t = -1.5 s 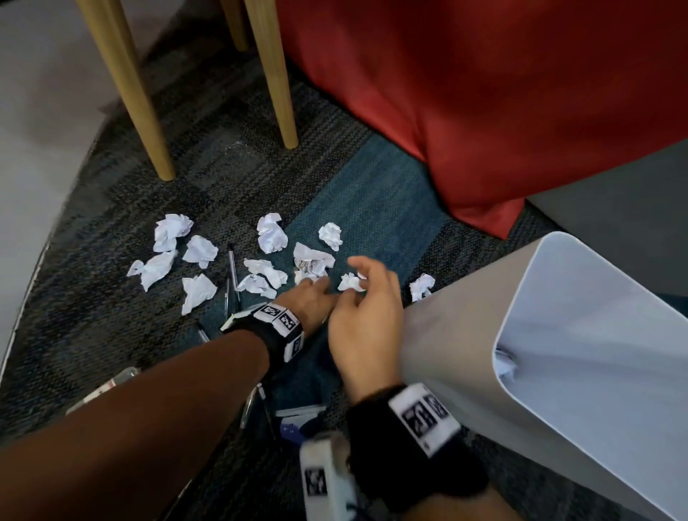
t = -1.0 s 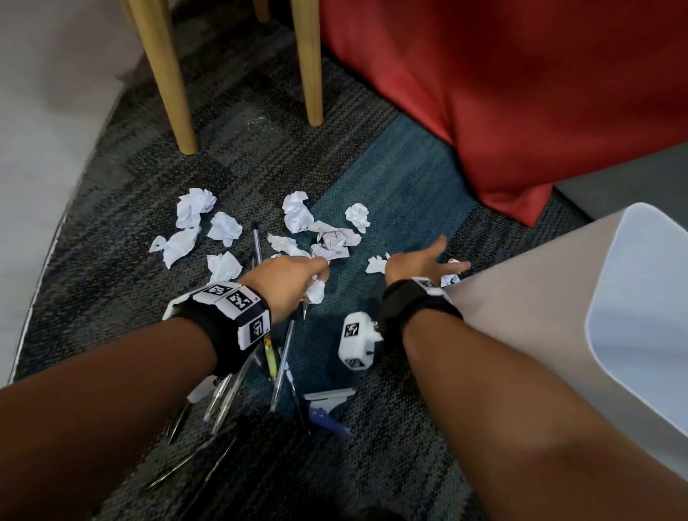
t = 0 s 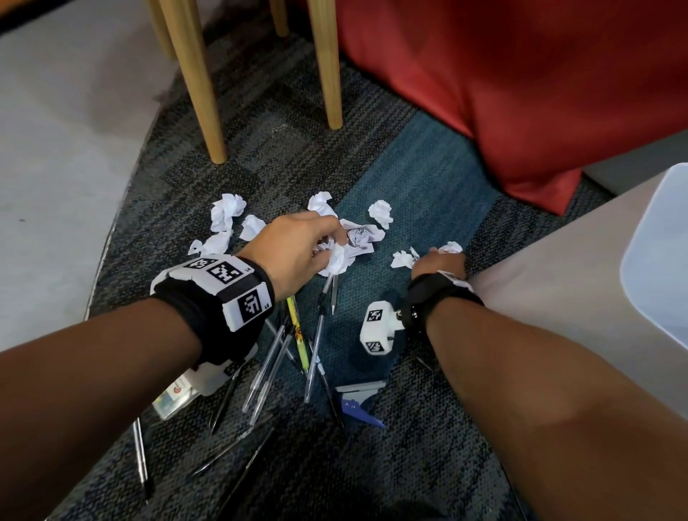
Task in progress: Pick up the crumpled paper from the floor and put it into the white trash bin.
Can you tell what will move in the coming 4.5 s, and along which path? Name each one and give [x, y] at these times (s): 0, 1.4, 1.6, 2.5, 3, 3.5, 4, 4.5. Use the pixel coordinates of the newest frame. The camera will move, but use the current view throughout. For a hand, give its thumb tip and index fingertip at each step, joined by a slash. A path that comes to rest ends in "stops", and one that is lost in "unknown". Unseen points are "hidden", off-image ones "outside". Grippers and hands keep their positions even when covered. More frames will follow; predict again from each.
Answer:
crumpled paper ball: [337, 259] [355, 249] [355, 249] [355, 249] [384, 299] [389, 275] outside hidden
large crumpled printed paper: [362, 236] [362, 236] [362, 236] [360, 237] [403, 280] [421, 253] outside hidden
crumpled paper piece: [316, 250] [316, 250] [316, 250] [316, 250] [319, 265] [377, 206] outside outside
left hand: [330, 251]/[343, 238] [493, 134]/[487, 143] [385, 156]/[381, 162] [306, 266]/[302, 265] [301, 267]/[321, 251] [370, 207]/[386, 195] outside outside
right hand: [435, 254]/[441, 259] outside [533, 250]/[530, 236] [375, 244]/[369, 232] [418, 286]/[407, 270] [450, 253]/[436, 222] outside outside

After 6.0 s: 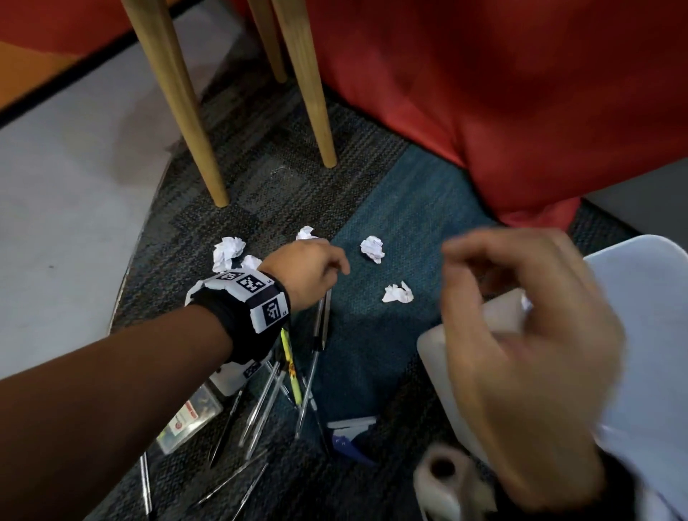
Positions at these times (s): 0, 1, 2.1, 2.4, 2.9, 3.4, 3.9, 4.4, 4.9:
small crumpled paper ball: [372, 249] [376, 240] [379, 220] [532, 92] hidden hidden hidden hidden hidden
small crumpled paper scrap: [398, 292] [398, 292] [388, 298] [493, 244] outside hidden hidden hidden hidden
crumpled paper piece: [251, 306] [251, 306] [251, 306] [251, 306] [251, 306] [251, 306] [251, 295] [250, 326] [271, 266]
crumpled paper ball: [306, 233] [306, 233] [306, 233] [306, 233] [306, 233] [306, 233] [306, 233] [307, 244] [334, 230]
left hand: [333, 271]/[349, 273] [382, 276]/[393, 246] [388, 225]/[392, 217] [578, 91]/[585, 57] [614, 237]/[649, 183] [300, 212]/[308, 208] [239, 320]/[266, 300] [239, 333]/[246, 311] [264, 273]/[280, 249]
right hand: [474, 267]/[458, 258] [402, 316]/[398, 307] [386, 303]/[375, 296] [488, 259]/[489, 245] outside [577, 191]/[564, 161] [296, 283]/[285, 277] [302, 279]/[300, 262] [330, 247]/[323, 216]

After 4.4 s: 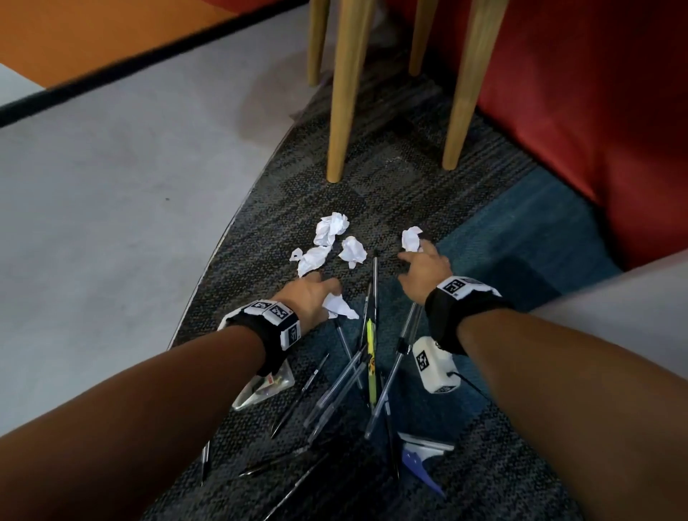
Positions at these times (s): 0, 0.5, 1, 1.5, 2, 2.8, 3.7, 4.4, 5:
crumpled paper piece: [340, 306] [406, 250] outside hidden hidden hidden hidden hidden hidden
crumpled paper ball: [412, 240] [482, 229] outside outside hidden hidden hidden hidden hidden
crumpled paper ball: [331, 228] [331, 228] [331, 228] [331, 228] [331, 228] [331, 228] [347, 230] outside outside
crumpled paper ball: [353, 251] [353, 251] [353, 251] [353, 251] [353, 251] [353, 251] [418, 282] outside hidden
left hand: [327, 310]/[337, 290] [395, 255]/[417, 234] outside outside [400, 203]/[411, 198] [302, 275]/[297, 269] [332, 241]/[353, 234] [682, 183]/outside outside
right hand: [401, 274]/[399, 256] [479, 246]/[481, 210] outside outside [647, 246]/[642, 220] [339, 282]/[329, 262] [410, 315]/[415, 286] outside outside

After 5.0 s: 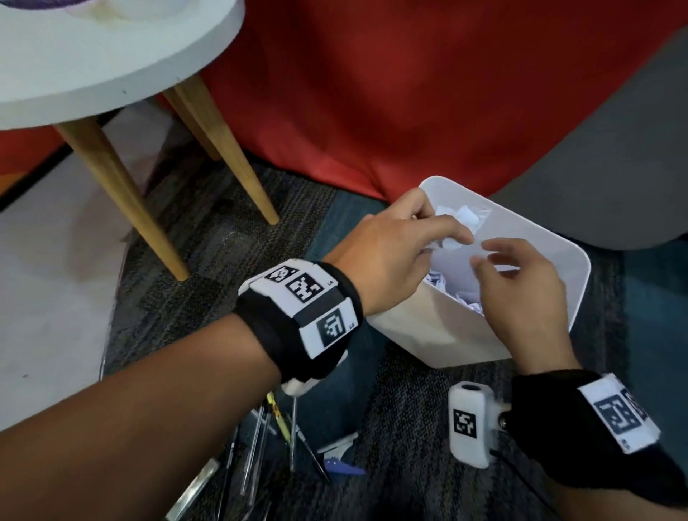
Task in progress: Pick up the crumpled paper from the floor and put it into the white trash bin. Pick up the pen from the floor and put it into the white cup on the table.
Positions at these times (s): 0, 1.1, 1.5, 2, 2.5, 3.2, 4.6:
pair of clear pens: [292, 353] [292, 353] [298, 348] [295, 349] [302, 348] [276, 282] outside
pair of black-capped pens: [249, 349] [249, 349] [249, 349] [261, 365] [269, 357] [206, 232] outside
left hand: [424, 251]/[469, 233] [259, 361]/[270, 362] [238, 382]/[248, 364] [251, 348]/[260, 345] [248, 361]/[252, 352] [201, 261]/[199, 256] unknown
right hand: [475, 255]/[479, 244] [304, 370]/[294, 376] [307, 358]/[287, 356] [315, 353]/[312, 348] [313, 354]/[315, 355] [276, 294]/[274, 301] outside

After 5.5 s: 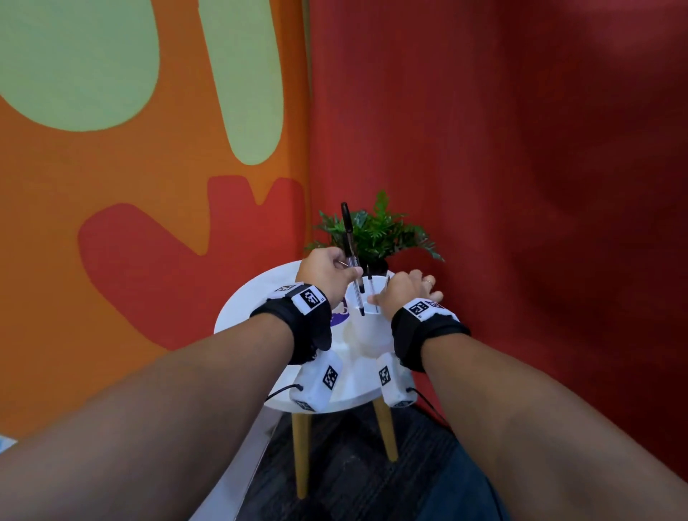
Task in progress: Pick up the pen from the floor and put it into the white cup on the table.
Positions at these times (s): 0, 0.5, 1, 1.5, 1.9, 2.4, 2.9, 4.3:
pair of clear pens: [372, 288] [383, 288] [394, 288] [369, 284] stops
pair of black-capped pens: [353, 256] [360, 258] [364, 278] [354, 286] stops
clear ballpoint pen: outside outside outside outside outside outside outside [311, 482]
left hand: [361, 266]/[347, 274] [370, 255]/[363, 266] [372, 280]/[360, 294] [354, 288]/[326, 266] [328, 372]/[327, 369] outside outside outside
right hand: [369, 296]/[391, 288] [384, 296]/[402, 298] [384, 285]/[400, 299] [360, 291]/[378, 291] [345, 352]/[347, 346] outside outside [316, 515]/[306, 473]

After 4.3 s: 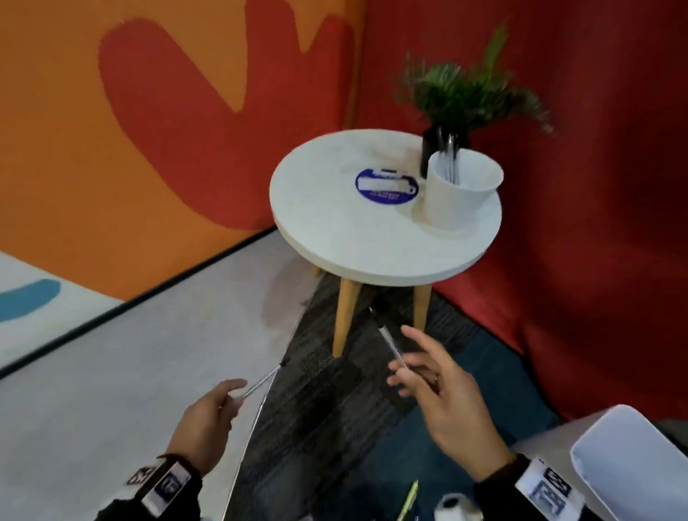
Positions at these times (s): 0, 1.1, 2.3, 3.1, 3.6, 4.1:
clear pen with black cap: [260, 382] [542, 87] hidden hidden hidden hidden
clear ballpoint pen: [390, 343] [481, 167] hidden hidden hidden [491, 181]
yellow-green pen: [409, 501] [409, 501] [409, 501] outside outside [395, 426]
clear ballpoint pen: outside outside outside outside outside [367, 452]
left hand: [241, 400]/[251, 392] [474, 136]/[467, 146] [381, 438]/[381, 436] outside/[372, 519] outside/[366, 520] [371, 458]/[378, 451]
right hand: [401, 369]/[396, 334] [478, 163]/[480, 172] [410, 499]/[411, 496] [401, 514]/[395, 509] [397, 508]/[396, 504] [397, 449]/[400, 448]

